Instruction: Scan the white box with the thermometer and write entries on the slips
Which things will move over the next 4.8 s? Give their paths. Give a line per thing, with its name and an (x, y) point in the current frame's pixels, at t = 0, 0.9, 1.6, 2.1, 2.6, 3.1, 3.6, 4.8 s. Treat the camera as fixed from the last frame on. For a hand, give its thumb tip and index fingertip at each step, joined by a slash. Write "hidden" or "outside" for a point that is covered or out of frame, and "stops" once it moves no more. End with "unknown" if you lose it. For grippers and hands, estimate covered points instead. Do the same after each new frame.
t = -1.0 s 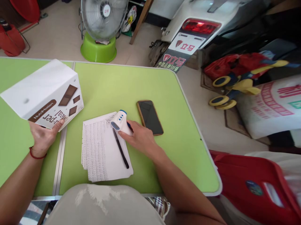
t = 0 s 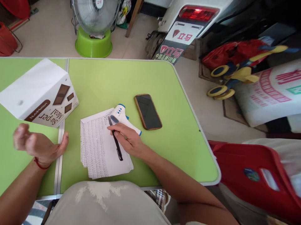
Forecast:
right hand: (116, 133)/(107, 129) (107, 133)/(104, 131) (104, 134)/(100, 133) (104, 133)/(100, 132) (106, 134)/(101, 134) (106, 134)/(102, 134) stops

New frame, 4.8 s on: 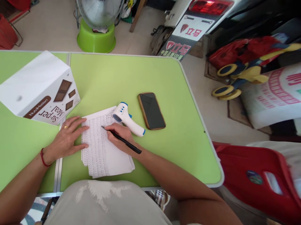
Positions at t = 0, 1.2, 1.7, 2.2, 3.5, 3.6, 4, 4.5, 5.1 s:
white NutriMotion box: (41, 88) (41, 88) hidden hidden (78, 113) stops
white and blue infrared thermometer: (128, 119) (128, 119) (128, 119) (123, 115) (100, 147) stops
black pen: (122, 140) (119, 146) (112, 151) (113, 148) stops
left hand: (88, 143)/(89, 129) (76, 137)/(77, 129) unknown
right hand: (110, 131)/(105, 132) (107, 135)/(103, 136) (107, 141)/(99, 141) (123, 123)/(126, 115) (98, 168)/(97, 158) stops

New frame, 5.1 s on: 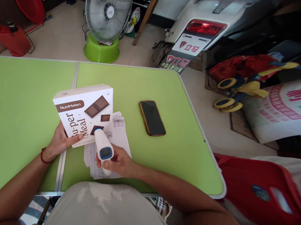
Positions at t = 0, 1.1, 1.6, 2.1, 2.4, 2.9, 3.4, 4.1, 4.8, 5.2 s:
white NutriMotion box: (84, 114) (69, 103) (63, 97) (64, 97) (64, 97) (59, 94) (53, 92) stops
white and blue infrared thermometer: (104, 147) (110, 136) (121, 121) (126, 124) stops
black pen: (115, 151) (115, 151) (115, 151) (117, 150) (114, 150) (130, 148) (128, 144) (123, 143) stops
left hand: (84, 136)/(77, 122) (75, 126)/(66, 116) (71, 121)/(60, 107) (73, 118)/(65, 113) (76, 120)/(69, 113) (72, 116)/(66, 114) (71, 130)/(57, 116) (93, 147)/(96, 138) stops
right hand: (102, 166)/(100, 158) (110, 149)/(108, 134) (121, 127)/(124, 118) (110, 142)/(107, 136) (114, 138)/(105, 134) (113, 137)/(108, 135) (111, 136)/(108, 134) (108, 136)/(104, 135) stops

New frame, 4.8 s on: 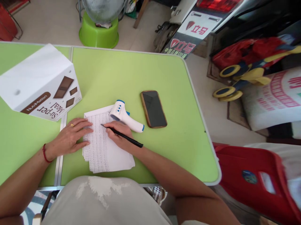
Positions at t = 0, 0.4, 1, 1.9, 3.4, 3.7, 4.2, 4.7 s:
black pen: (122, 136) (123, 136) (123, 136) (124, 137) (125, 138) (125, 139) (124, 139) (126, 142)
right hand: (107, 128)/(103, 129) (108, 130)/(103, 131) (108, 129)/(104, 130) (109, 129)/(104, 130) (111, 132)/(106, 133) (110, 131)/(105, 133) (108, 129)/(106, 128) (107, 131)/(107, 135)

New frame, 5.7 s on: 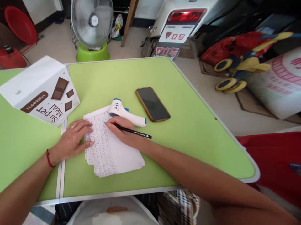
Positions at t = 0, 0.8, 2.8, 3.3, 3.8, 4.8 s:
white NutriMotion box: (41, 91) (41, 91) (41, 91) (41, 91) (46, 92) (76, 105)
white and blue infrared thermometer: (126, 114) (126, 114) (126, 114) (126, 114) (120, 111) (103, 135)
black pen: (128, 130) (122, 143) stops
right hand: (107, 124)/(107, 128) (114, 131)/(105, 129) unknown

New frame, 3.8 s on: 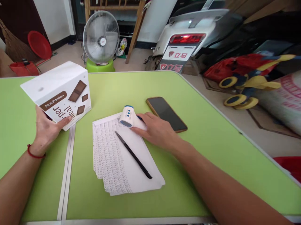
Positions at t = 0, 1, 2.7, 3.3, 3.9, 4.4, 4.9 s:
white NutriMotion box: (58, 95) (87, 109) hidden hidden (72, 102) stops
white and blue infrared thermometer: (132, 119) (118, 142) (132, 124) (140, 126) stops
black pen: (134, 155) (134, 155) (134, 155) (134, 155) (136, 147) (151, 149) (146, 148)
left hand: (72, 116)/(55, 100) (89, 130)/(78, 115) unknown
right hand: (130, 126)/(133, 119) (118, 163)/(118, 160) (133, 134)/(133, 121) (133, 137)/(133, 132) (128, 138)/(131, 129) (126, 141)/(122, 137) (122, 143)/(118, 143)

